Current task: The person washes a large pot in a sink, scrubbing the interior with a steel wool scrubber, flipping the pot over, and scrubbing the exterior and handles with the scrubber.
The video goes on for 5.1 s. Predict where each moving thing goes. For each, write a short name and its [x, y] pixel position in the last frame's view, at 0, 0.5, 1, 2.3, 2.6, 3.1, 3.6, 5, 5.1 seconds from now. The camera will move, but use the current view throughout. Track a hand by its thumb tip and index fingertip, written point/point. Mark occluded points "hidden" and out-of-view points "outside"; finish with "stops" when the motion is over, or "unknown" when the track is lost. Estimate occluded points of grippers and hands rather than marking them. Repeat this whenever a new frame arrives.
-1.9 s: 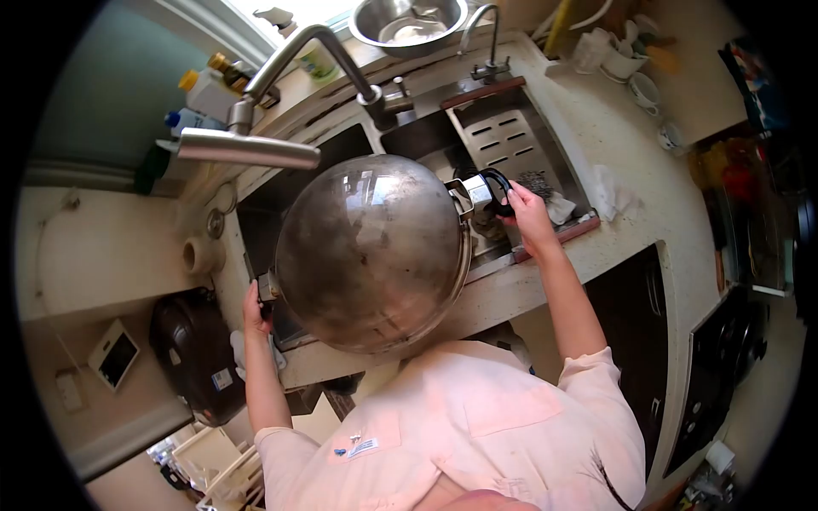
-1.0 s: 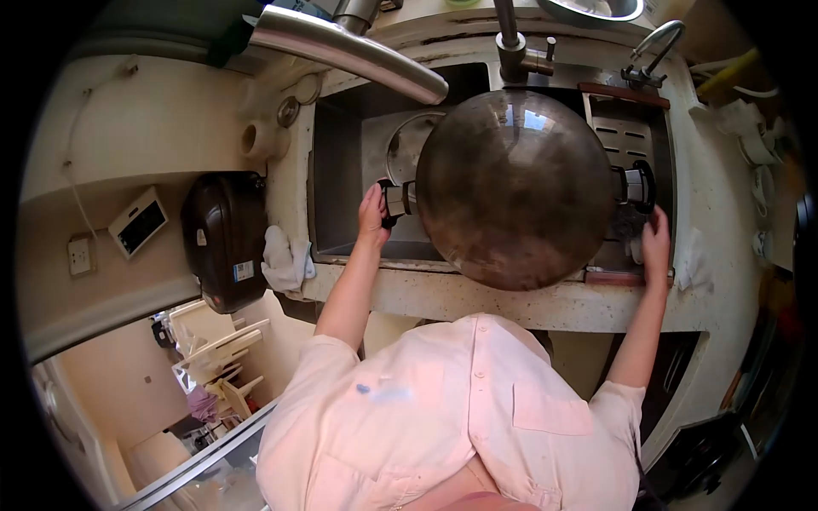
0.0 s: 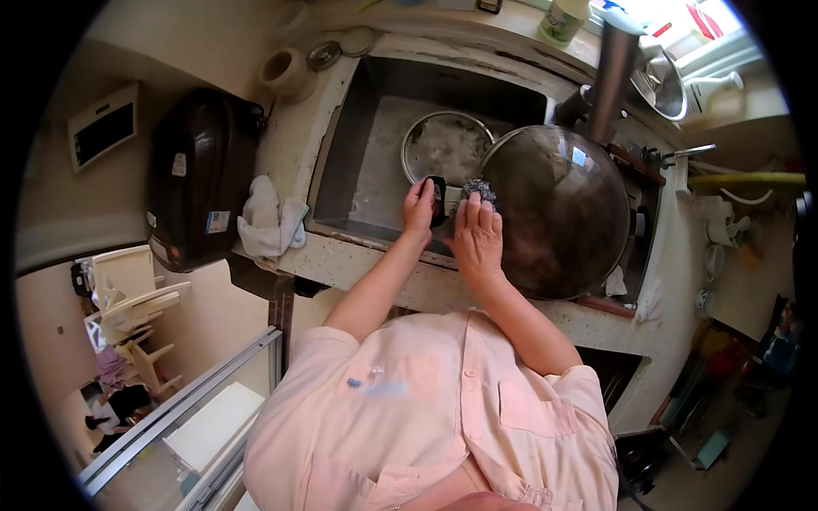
large dark metal wok: [555, 212] [541, 207] [532, 205] [542, 207] [545, 207] [543, 204] [561, 207] stops
steel wool scrubber: [478, 193] [435, 202] [433, 209] [446, 204] [447, 204] [447, 211] [586, 218] [503, 211] [500, 203]
left hand: [428, 180]/[433, 178] [430, 181]/[434, 178] [430, 182]/[432, 179] [434, 184]/[438, 181] [435, 186]/[438, 182] [437, 188]/[439, 185] [465, 218]/[455, 187] [486, 220]/[495, 201] [487, 213]/[487, 198]
right hand: [459, 224]/[465, 205] [445, 218]/[457, 206] [455, 223]/[462, 210] [462, 215]/[474, 204] [460, 214]/[473, 204] [463, 226]/[473, 213] [580, 227]/[597, 214] [473, 239]/[459, 235] [477, 228]/[467, 225]

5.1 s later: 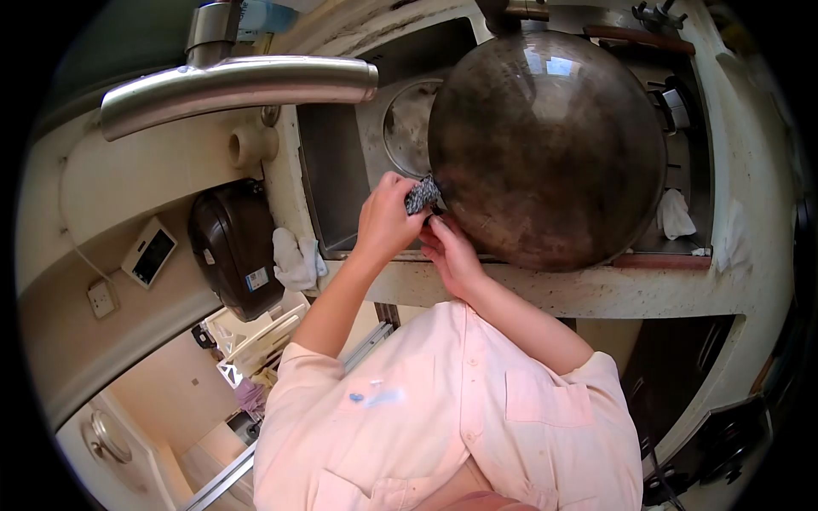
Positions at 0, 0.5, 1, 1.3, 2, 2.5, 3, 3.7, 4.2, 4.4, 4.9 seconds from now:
steel wool scrubber: [422, 194] [424, 175] [430, 175] [431, 177] [440, 176] [438, 175] [437, 170] [424, 190] [441, 172] [437, 170] [428, 163]
left hand: [424, 205]/[418, 188] [430, 186]/[417, 165] [437, 184]/[422, 172] [439, 188]/[421, 179] [438, 181]/[441, 167] [435, 182]/[439, 170] [433, 180]/[440, 165] [431, 207]/[418, 185] [439, 175]/[439, 163] [434, 179]/[432, 167] [433, 184]/[433, 173]
right hand: [434, 220]/[430, 217] [444, 201]/[441, 202] [445, 204]/[442, 208] [444, 204]/[441, 209] [445, 204]/[442, 211] stops

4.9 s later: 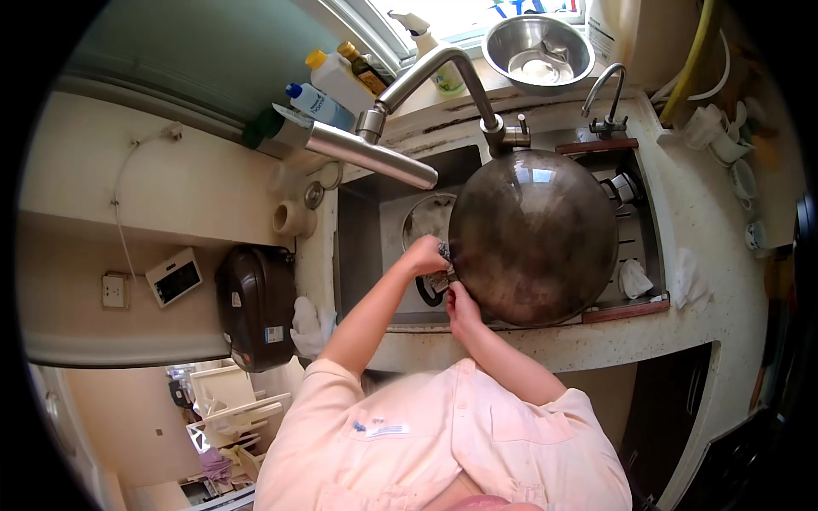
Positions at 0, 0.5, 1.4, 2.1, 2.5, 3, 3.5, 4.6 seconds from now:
steel wool scrubber: [442, 250] [440, 247] [442, 256] [448, 266] [451, 265] [436, 264] stops

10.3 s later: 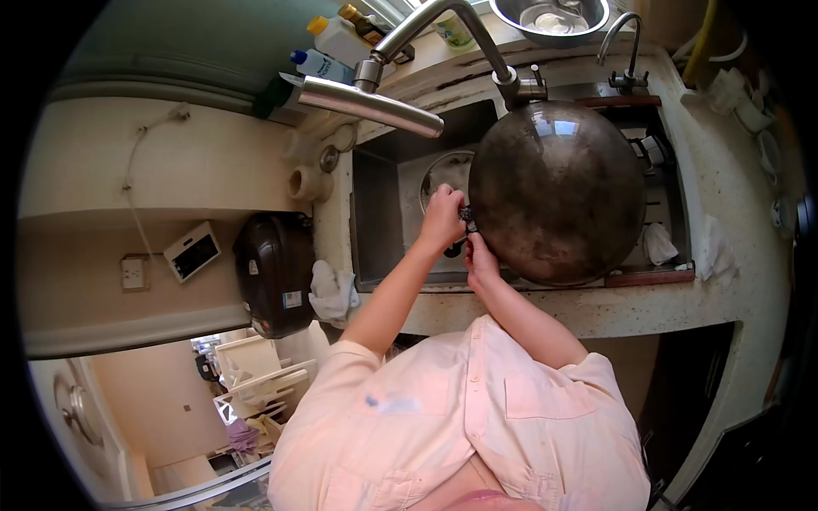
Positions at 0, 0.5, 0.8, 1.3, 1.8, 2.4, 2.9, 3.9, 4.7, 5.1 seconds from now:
steel wool scrubber: [465, 213] [425, 212] [414, 235] [452, 263] [454, 270] [452, 255] [471, 234] [469, 239] [441, 243] [464, 230]
left hand: [461, 214]/[458, 206] [435, 211]/[420, 207] [424, 233]/[413, 231] [440, 244]/[438, 240] [465, 218]/[458, 209] [459, 257]/[460, 234] [471, 246]/[471, 226] [469, 252]/[470, 235] [445, 248]/[438, 232] [465, 234]/[464, 220]
right hand: [469, 233]/[469, 238] [470, 231]/[470, 238] [471, 235]/[462, 242] [462, 247]/[451, 248] [466, 253]/[456, 256] [470, 244]/[453, 246] [476, 244]/[472, 237] [477, 245]/[472, 240] [474, 246]/[467, 247] [476, 244]/[471, 241]

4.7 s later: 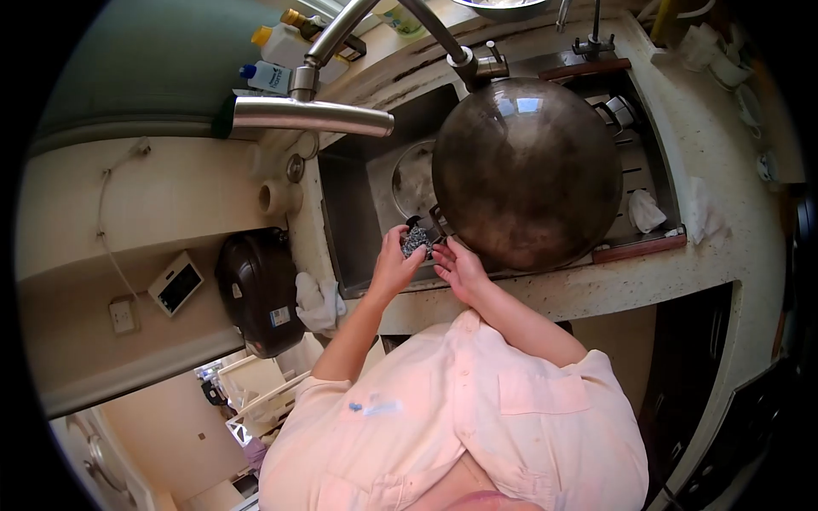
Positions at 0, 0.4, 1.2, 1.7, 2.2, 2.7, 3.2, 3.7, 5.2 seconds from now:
steel wool scrubber: [415, 241] [437, 224] [442, 217] [421, 224] [400, 231] [580, 207] [618, 122] [605, 116] [612, 119]
left hand: [420, 246]/[411, 230] [439, 229]/[435, 214] [436, 209]/[435, 192] [437, 207]/[436, 191] [406, 228]/[391, 219] [423, 221]/[398, 207] [414, 206]/[403, 204] [413, 207]/[406, 204] [415, 209]/[408, 209]
right hand: [450, 239]/[443, 240] [453, 236]/[447, 234] [449, 238]/[448, 234] [448, 237]/[448, 232] [433, 234]/[424, 235] [574, 207]/[589, 191] [628, 128]/[619, 121] [616, 115]/[613, 113] [614, 119]/[601, 103]

